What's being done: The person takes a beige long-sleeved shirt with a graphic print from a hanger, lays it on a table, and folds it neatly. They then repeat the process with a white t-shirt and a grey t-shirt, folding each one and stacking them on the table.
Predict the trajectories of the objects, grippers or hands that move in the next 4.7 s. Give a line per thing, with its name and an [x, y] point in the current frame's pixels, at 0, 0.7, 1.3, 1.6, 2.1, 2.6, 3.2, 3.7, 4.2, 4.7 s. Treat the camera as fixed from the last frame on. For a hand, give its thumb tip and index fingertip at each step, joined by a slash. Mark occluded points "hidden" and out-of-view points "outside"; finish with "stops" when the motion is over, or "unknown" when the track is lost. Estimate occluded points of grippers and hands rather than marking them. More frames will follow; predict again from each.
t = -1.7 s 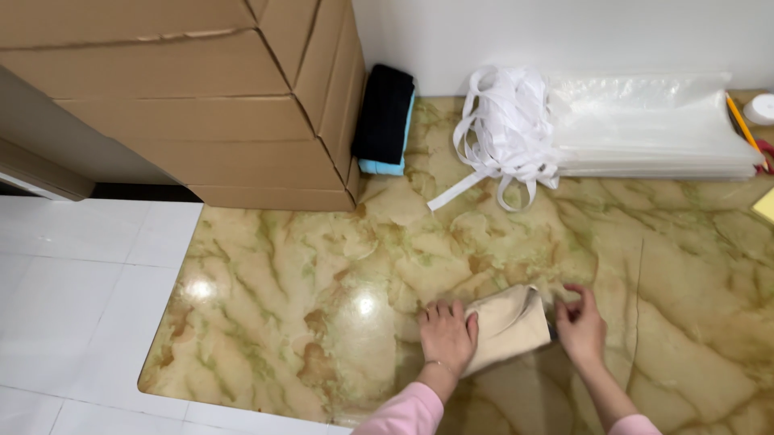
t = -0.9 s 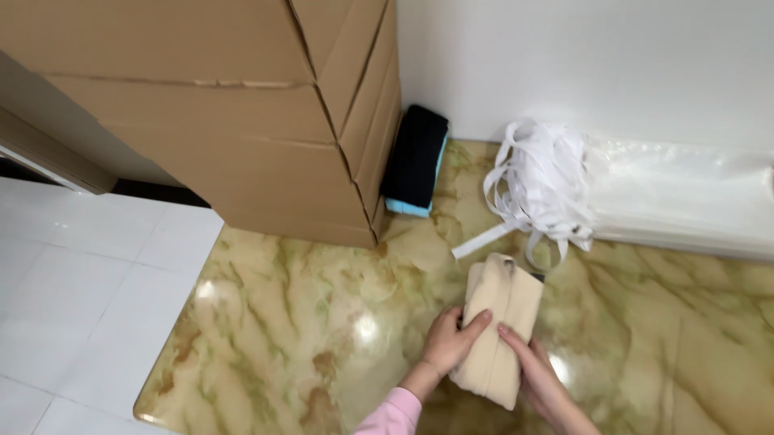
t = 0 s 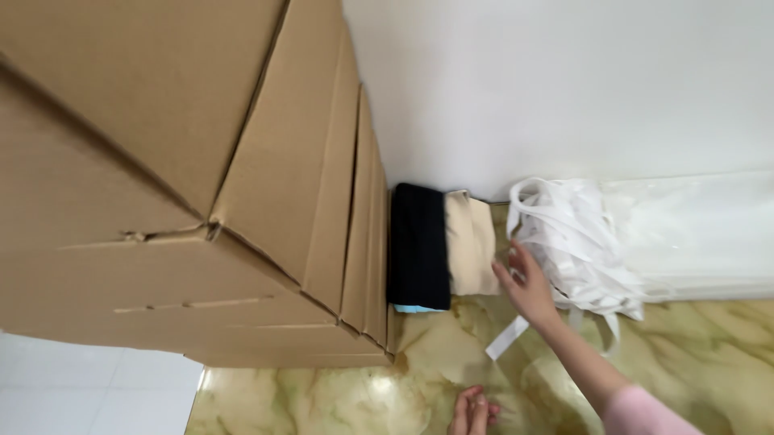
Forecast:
left hand: [480, 399]/[483, 390] outside outside unknown
right hand: [495, 263]/[511, 238] outside unknown

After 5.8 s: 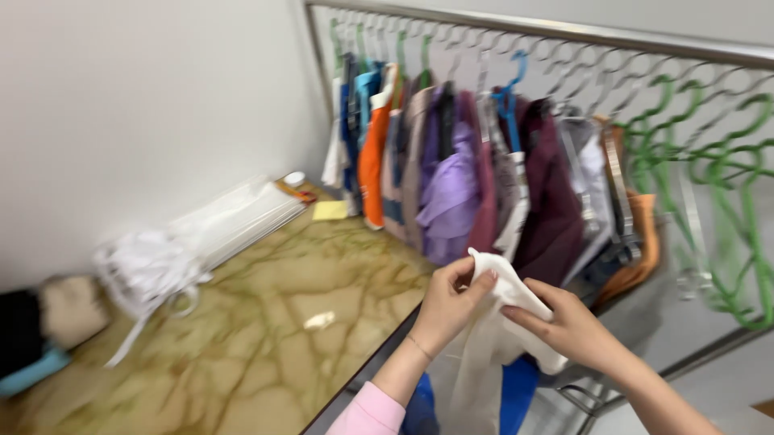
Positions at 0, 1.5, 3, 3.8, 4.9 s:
white t-shirt: [498, 332] outside [222, 335] [250, 371] [245, 369]
left hand: [492, 273]/[490, 285] outside outside outside outside
right hand: [504, 312]/[509, 306] [402, 314]/[395, 309] [317, 268]/[327, 260] [349, 335]/[368, 340] [311, 266]/[326, 270]

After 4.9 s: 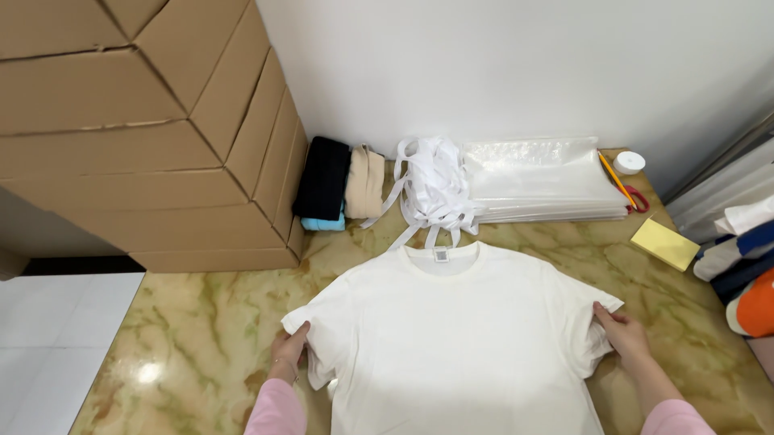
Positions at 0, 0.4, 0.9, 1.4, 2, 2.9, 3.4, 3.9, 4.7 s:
white t-shirt: [460, 356] [464, 346] [480, 353] [459, 351] [462, 345] [466, 372] [471, 387] [472, 390] [472, 399]
left hand: [307, 323]/[302, 329] [336, 306]/[334, 307] [404, 330]/[399, 325] [349, 309]/[337, 304] [352, 277]/[345, 270] [360, 309]/[353, 299] [369, 362]/[353, 362] [374, 365]/[376, 336] [348, 380]/[368, 370]
right hand: [592, 304]/[601, 316] [585, 309]/[592, 311] [589, 325]/[598, 333] [535, 313]/[535, 311] [553, 266]/[556, 262] [544, 302]/[545, 288] [568, 363]/[570, 351] [554, 338]/[562, 337] [577, 375]/[565, 364]

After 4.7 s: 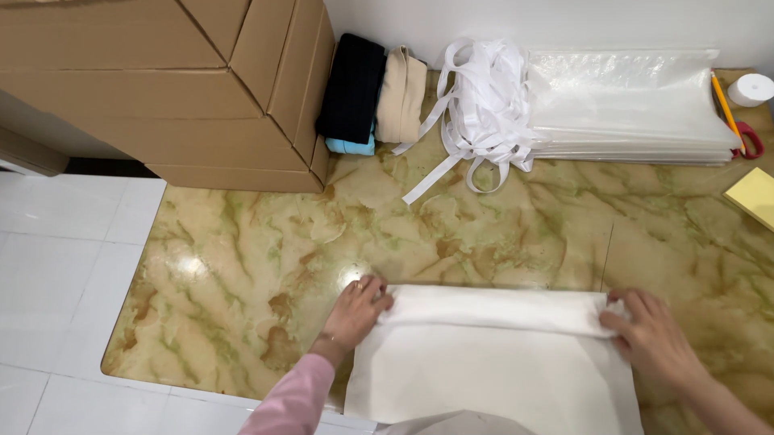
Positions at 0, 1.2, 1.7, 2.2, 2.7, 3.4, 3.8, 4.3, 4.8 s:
white t-shirt: [493, 344] [489, 358] [484, 335] [485, 351] [487, 308] [485, 314] [494, 344] [491, 352] [512, 342]
left hand: [367, 312]/[387, 305] [381, 339]/[374, 316] [378, 290]/[372, 266] [369, 314]/[364, 295] [366, 305]/[365, 286] [387, 319]/[366, 292] [387, 366]/[375, 365] [385, 357]/[383, 349] [630, 388]/[598, 356]
right hand: [613, 335]/[602, 322] [608, 352]/[611, 338] [586, 291]/[597, 275] [591, 336]/[605, 300] [606, 297]/[605, 280] [586, 298]/[585, 269] [617, 376]/[610, 347] [483, 349]/[482, 335] [544, 343]/[526, 338]

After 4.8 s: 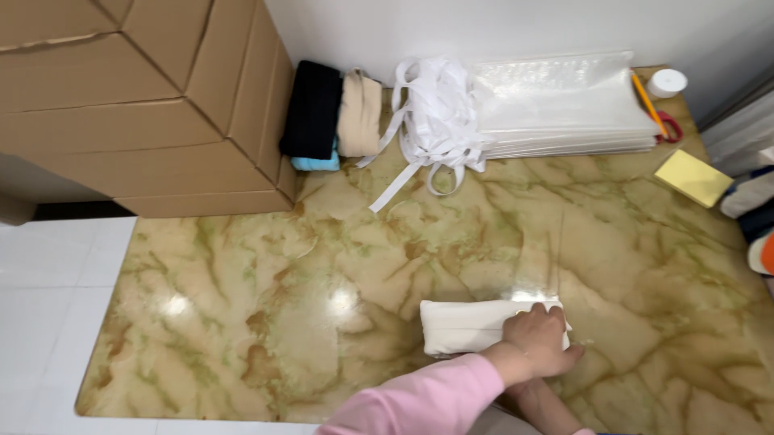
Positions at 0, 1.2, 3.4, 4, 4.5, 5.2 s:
white t-shirt: [484, 326] [536, 339] [299, 81] [306, 98] [306, 98] hidden
left hand: [586, 349]/[559, 326] [541, 346]/[497, 317] unknown
right hand: [516, 325]/[499, 323] [593, 313]/[583, 327] [295, 76]/[339, 82] [615, 191]/[589, 192] outside outside

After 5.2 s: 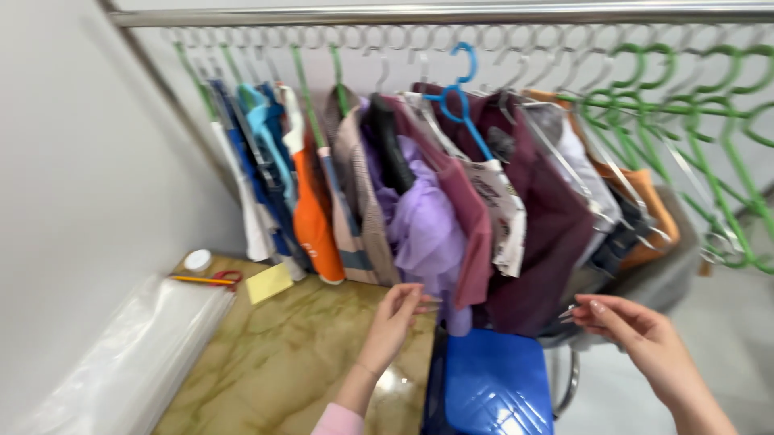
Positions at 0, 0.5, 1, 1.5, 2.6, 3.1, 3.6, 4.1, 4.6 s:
grey t-shirt: [659, 272] [659, 272] [718, 288] outside [668, 401] [671, 399] [701, 355] [667, 369] outside
green plastic hanger: [647, 139] [647, 139] [701, 160] outside outside outside [665, 167] [688, 163] hidden
left hand: [418, 292]/[423, 291] [613, 250]/[614, 245] [726, 219]/[692, 200] outside outside [687, 353]/[673, 356] [691, 288]/[689, 283] [656, 313]/[655, 294] outside/[623, 423]
right hand: [594, 307]/[576, 297] [663, 163]/[668, 159] [678, 156]/[696, 170] [760, 270]/outside [724, 313]/[764, 321] [758, 203]/outside [649, 137]/[671, 161] [685, 319]/[676, 305] outside

